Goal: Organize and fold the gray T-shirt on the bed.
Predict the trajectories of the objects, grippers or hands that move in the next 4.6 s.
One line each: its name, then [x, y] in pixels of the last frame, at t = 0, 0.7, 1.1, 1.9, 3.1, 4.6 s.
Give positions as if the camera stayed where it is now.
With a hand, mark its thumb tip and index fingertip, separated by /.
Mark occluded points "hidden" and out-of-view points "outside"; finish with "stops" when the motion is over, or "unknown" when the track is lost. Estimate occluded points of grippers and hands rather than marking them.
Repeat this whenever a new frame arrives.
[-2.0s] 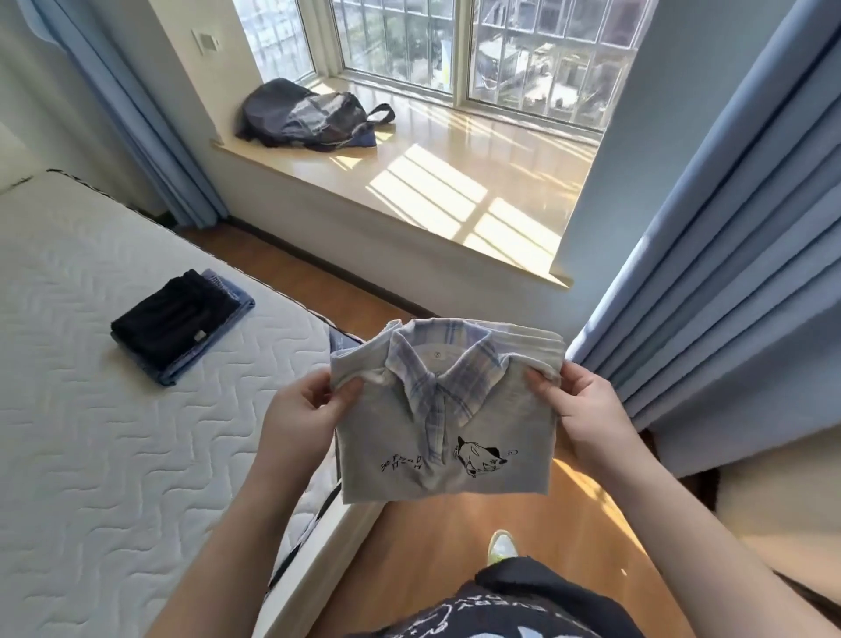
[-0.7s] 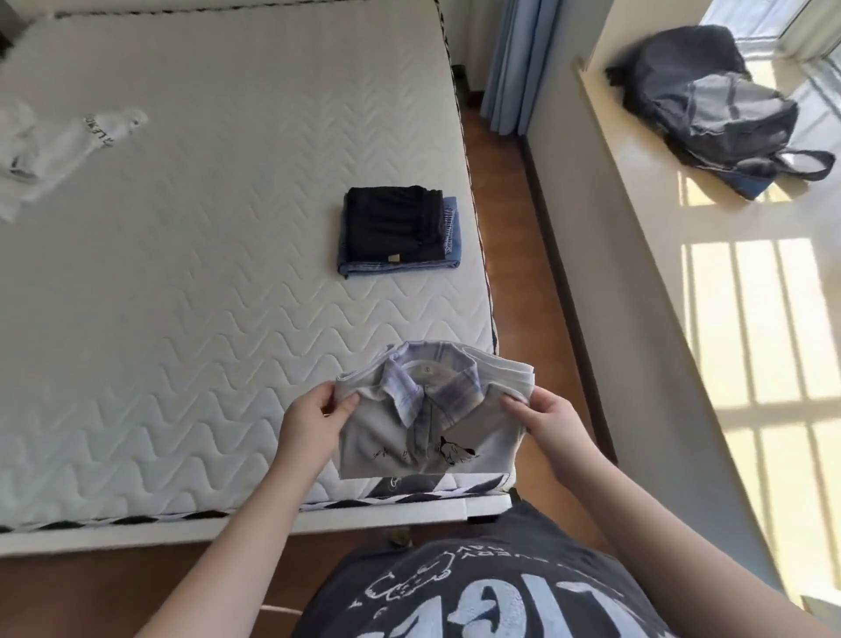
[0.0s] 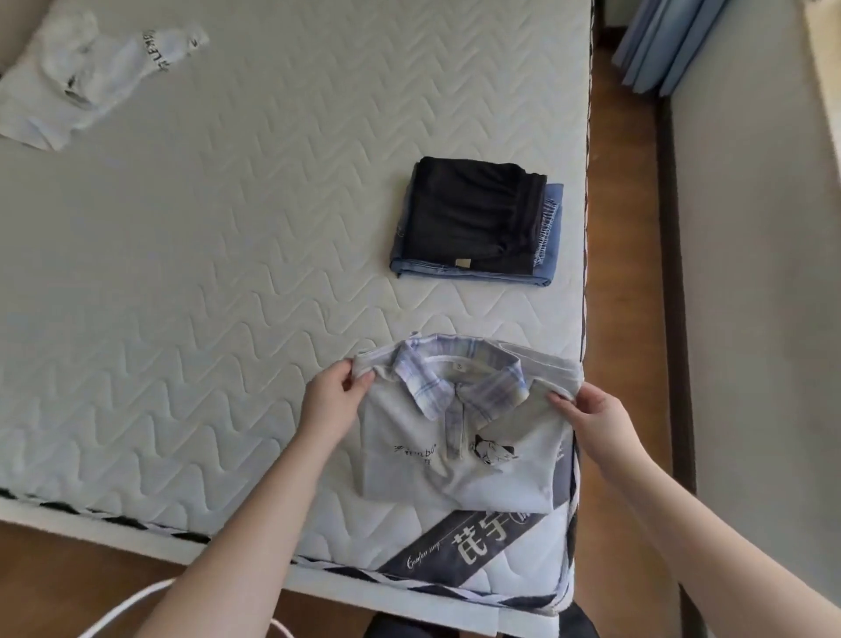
gray polo T-shirt with plaid collar: [460, 428] [463, 389] [462, 385] [462, 383] [465, 390] [459, 364]
left hand: [371, 375]/[368, 379] [397, 295]/[392, 296] [396, 397]/[389, 394] [387, 421]/[374, 397] [420, 347]/[402, 320] [379, 530]/[379, 474]
right hand: [547, 394]/[543, 386] [537, 316]/[542, 323] [517, 398]/[546, 415] [515, 456]/[548, 434] [506, 361]/[529, 337] [485, 501]/[496, 463]

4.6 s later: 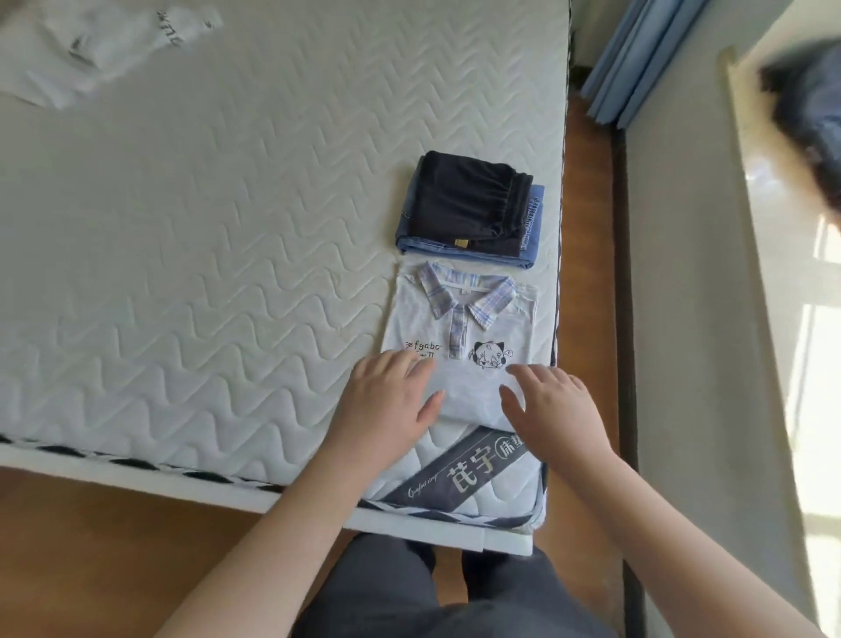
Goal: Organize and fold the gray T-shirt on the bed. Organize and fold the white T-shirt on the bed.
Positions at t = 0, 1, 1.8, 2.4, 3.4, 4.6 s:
left hand: [435, 390]/[425, 365] outside unknown
right hand: [504, 384]/[508, 364] outside outside unknown

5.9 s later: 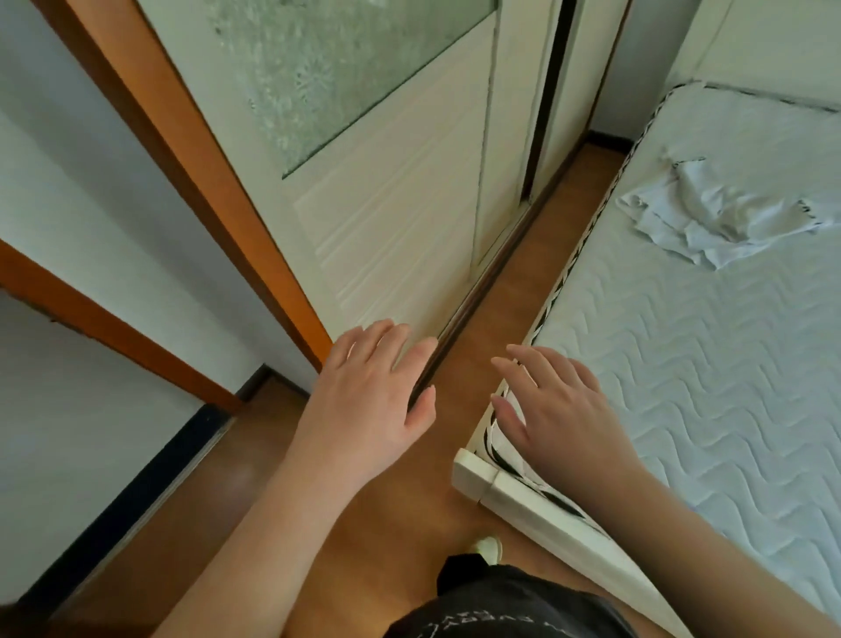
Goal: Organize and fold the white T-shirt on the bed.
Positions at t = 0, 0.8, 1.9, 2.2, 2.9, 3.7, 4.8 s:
left hand: [430, 384]/[426, 342] [624, 202]/[630, 190] [740, 197]/[769, 194] [740, 179]/[765, 185] [734, 166]/[750, 174] [721, 82]/[731, 78] [712, 100]/[725, 97]
right hand: [500, 402]/[505, 371] [657, 252]/[680, 247] [760, 250]/[789, 260] [740, 219]/[770, 229] [745, 197]/[766, 217] [739, 119]/[768, 115] [732, 136]/[753, 132]

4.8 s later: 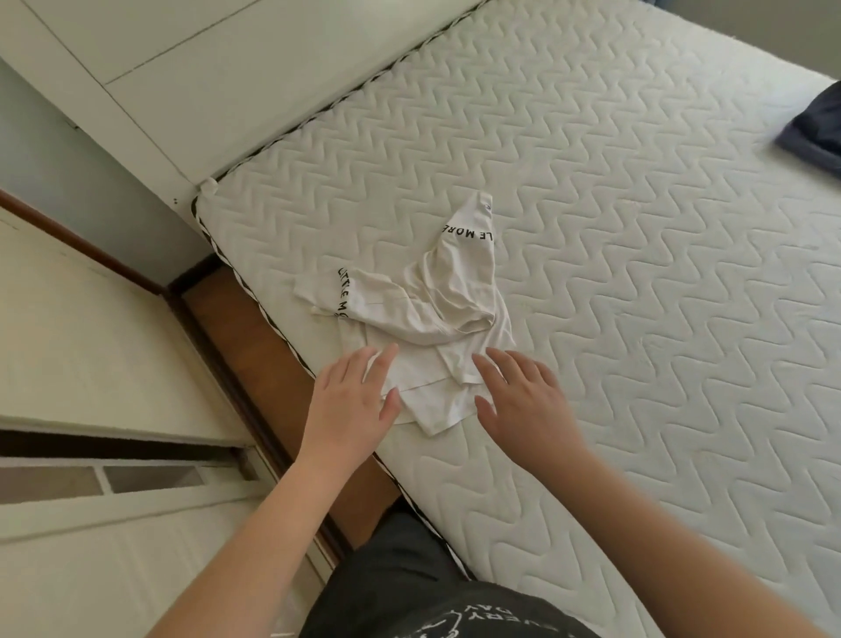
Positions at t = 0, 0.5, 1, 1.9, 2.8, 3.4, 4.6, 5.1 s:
white T-shirt with black lettering: [423, 322] [423, 322] [431, 329] [495, 348] [737, 565] [734, 553] [690, 508] [693, 496]
left hand: [392, 385]/[387, 349] [389, 374]/[386, 340] [396, 398]/[405, 363] [470, 327]/[476, 330] [823, 543]/[821, 547] outside [820, 487]/[831, 457] [710, 519]/[716, 513]
right hand: [482, 401]/[482, 361] [441, 363]/[443, 333] [500, 383]/[518, 355] [589, 384]/[569, 367] outside outside [714, 517]/[697, 536] [783, 520]/[739, 503]

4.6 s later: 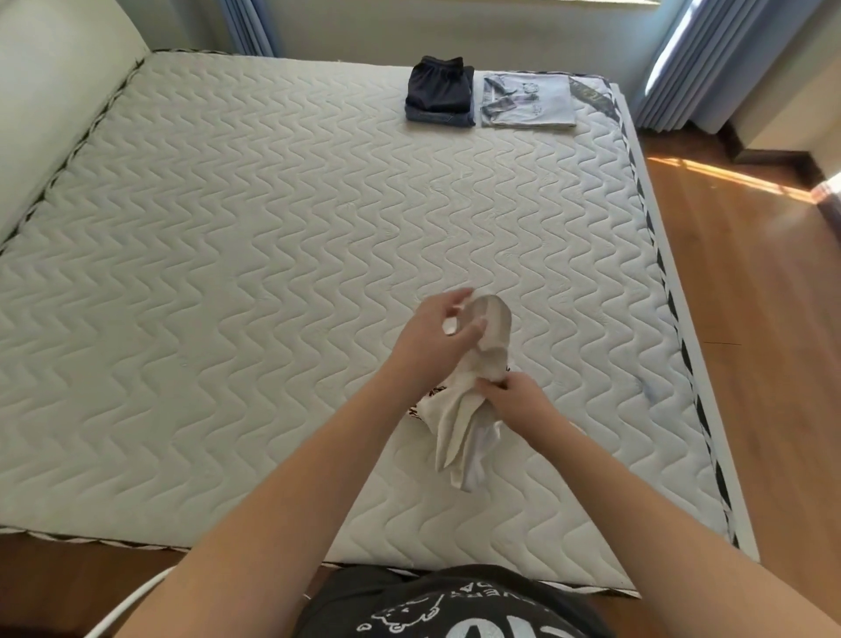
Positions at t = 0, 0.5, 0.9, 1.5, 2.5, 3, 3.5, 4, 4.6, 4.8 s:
white T-shirt with black lettering: [469, 388] [466, 378] [457, 390] [438, 438] [473, 139] [438, 270] [421, 344] [409, 327] [394, 344] [385, 344]
left hand: [476, 323]/[476, 301] [468, 386]/[471, 380] [392, 325]/[387, 343] [293, 449]/[296, 449] outside [273, 265]/[268, 272] [301, 346]/[300, 335] [417, 313]/[418, 313] [418, 344]/[429, 326] [416, 349]/[407, 333]
right hand: [476, 382]/[478, 402] [487, 355]/[472, 364] [541, 379]/[525, 363] [575, 496]/[552, 481] outside [623, 322]/[624, 310] [539, 400]/[539, 392] [437, 329]/[446, 322] [449, 327]/[439, 324] [435, 337]/[428, 328]

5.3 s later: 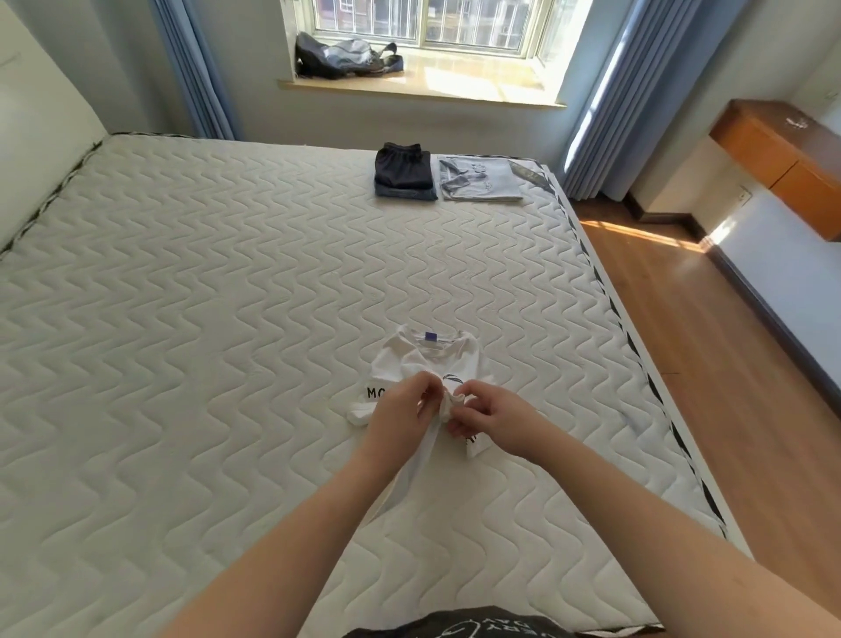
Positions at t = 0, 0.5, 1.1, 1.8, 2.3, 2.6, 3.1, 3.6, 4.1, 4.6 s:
white T-shirt with black lettering: [427, 395] [417, 386] [457, 372] [534, 264] [519, 267] [464, 392] [454, 449] [469, 288] [501, 94] [459, 295]
left hand: [434, 398]/[436, 395] [436, 398]/[434, 410] [397, 326]/[407, 333] [361, 15]/[374, 23] [320, 158]/[312, 186] [314, 417]/[304, 406] [318, 531]/[317, 533] [349, 194]/[353, 193] outside [328, 334]/[334, 334]
right hand: [451, 411]/[452, 409] [436, 403]/[440, 405] [558, 317]/[551, 312] [741, 44]/[730, 43] [730, 175]/[699, 210] [620, 436]/[611, 436] [603, 547]/[596, 550] [606, 220]/[602, 214] [702, 55]/[697, 62] [583, 360]/[579, 359]

